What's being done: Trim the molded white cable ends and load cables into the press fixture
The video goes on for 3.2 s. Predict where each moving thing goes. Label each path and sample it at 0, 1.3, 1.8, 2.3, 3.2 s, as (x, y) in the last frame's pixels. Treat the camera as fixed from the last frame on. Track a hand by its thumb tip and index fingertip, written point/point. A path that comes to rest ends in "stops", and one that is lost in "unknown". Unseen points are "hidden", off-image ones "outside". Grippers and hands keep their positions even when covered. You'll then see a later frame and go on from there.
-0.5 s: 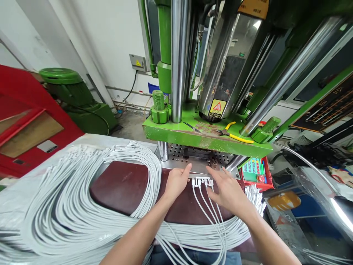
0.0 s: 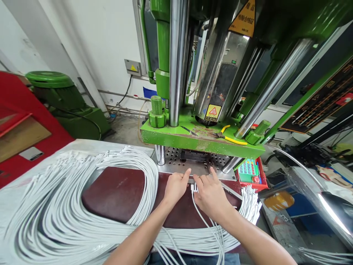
metal fixture bar: (195, 179) (249, 200) (230, 191) (215, 184) (201, 205)
small bunch of white cables with molded plugs: (214, 225) (233, 247) (180, 198) (134, 155) (161, 178)
left hand: (192, 168)/(186, 186) (242, 182)/(234, 197) unknown
right hand: (198, 189)/(194, 177) (249, 209)/(243, 195) unknown

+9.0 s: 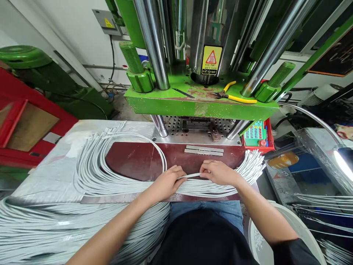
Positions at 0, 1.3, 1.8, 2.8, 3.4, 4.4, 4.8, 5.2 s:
small bunch of white cables with unmolded ends: (191, 176) (202, 179) (194, 173) (229, 185) (242, 188) (250, 198) (211, 188) (216, 185)
left hand: (188, 178)/(189, 180) (183, 181)/(182, 185) (182, 177)/(176, 181) (224, 214)/(218, 209) (246, 207)/(245, 223) (250, 176)/(252, 181) (203, 163)/(205, 162) (208, 162)/(210, 161)
right hand: (201, 175)/(202, 176) (230, 168)/(237, 173) (206, 182)/(207, 171) (251, 168)/(244, 168) (263, 149)/(248, 145) (241, 159)/(226, 167) (206, 160)/(208, 152) (203, 155)/(203, 153)

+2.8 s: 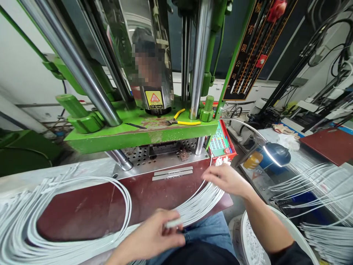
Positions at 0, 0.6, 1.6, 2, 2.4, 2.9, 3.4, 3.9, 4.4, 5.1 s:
metal fixture bar: (173, 175) (173, 175) (173, 175) (168, 177) (167, 177) (173, 167) (173, 167) (172, 169) (175, 167) (175, 170)
small bunch of white cables with unmolded ends: (190, 202) (209, 200) (212, 208) (178, 212) (183, 207) (184, 210) (185, 211) (187, 210) (189, 208) (189, 212)
left hand: (188, 236)/(184, 233) (213, 219)/(217, 237) (210, 186)/(215, 190) (168, 187)/(172, 186) (172, 184)/(176, 183) (179, 182)/(180, 187) (185, 181)/(183, 189) (185, 181)/(184, 188) (181, 179)/(183, 182) (184, 181)/(186, 187)
right hand: (203, 179)/(203, 180) (215, 158)/(206, 157) (196, 173)/(189, 185) (175, 182)/(176, 174) (171, 178)/(172, 177) (173, 164)/(170, 165) (176, 166)/(171, 166) (175, 168)/(170, 166) (178, 165)/(174, 165) (178, 167)/(173, 167)

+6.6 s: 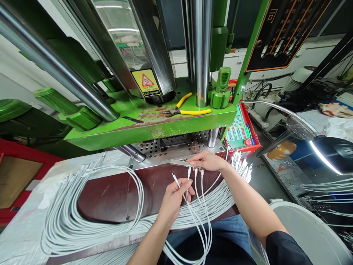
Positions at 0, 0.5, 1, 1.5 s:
left hand: (192, 180)/(193, 183) (189, 177)/(189, 178) (184, 180)/(187, 181) (185, 176)/(187, 179)

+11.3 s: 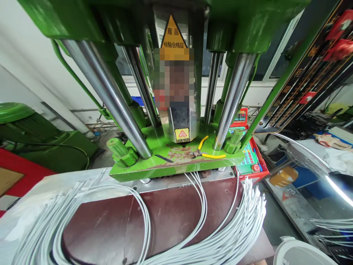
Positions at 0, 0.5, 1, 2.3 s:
small bunch of white cables with unmolded ends: (203, 202) (203, 202) (203, 202) (187, 195)

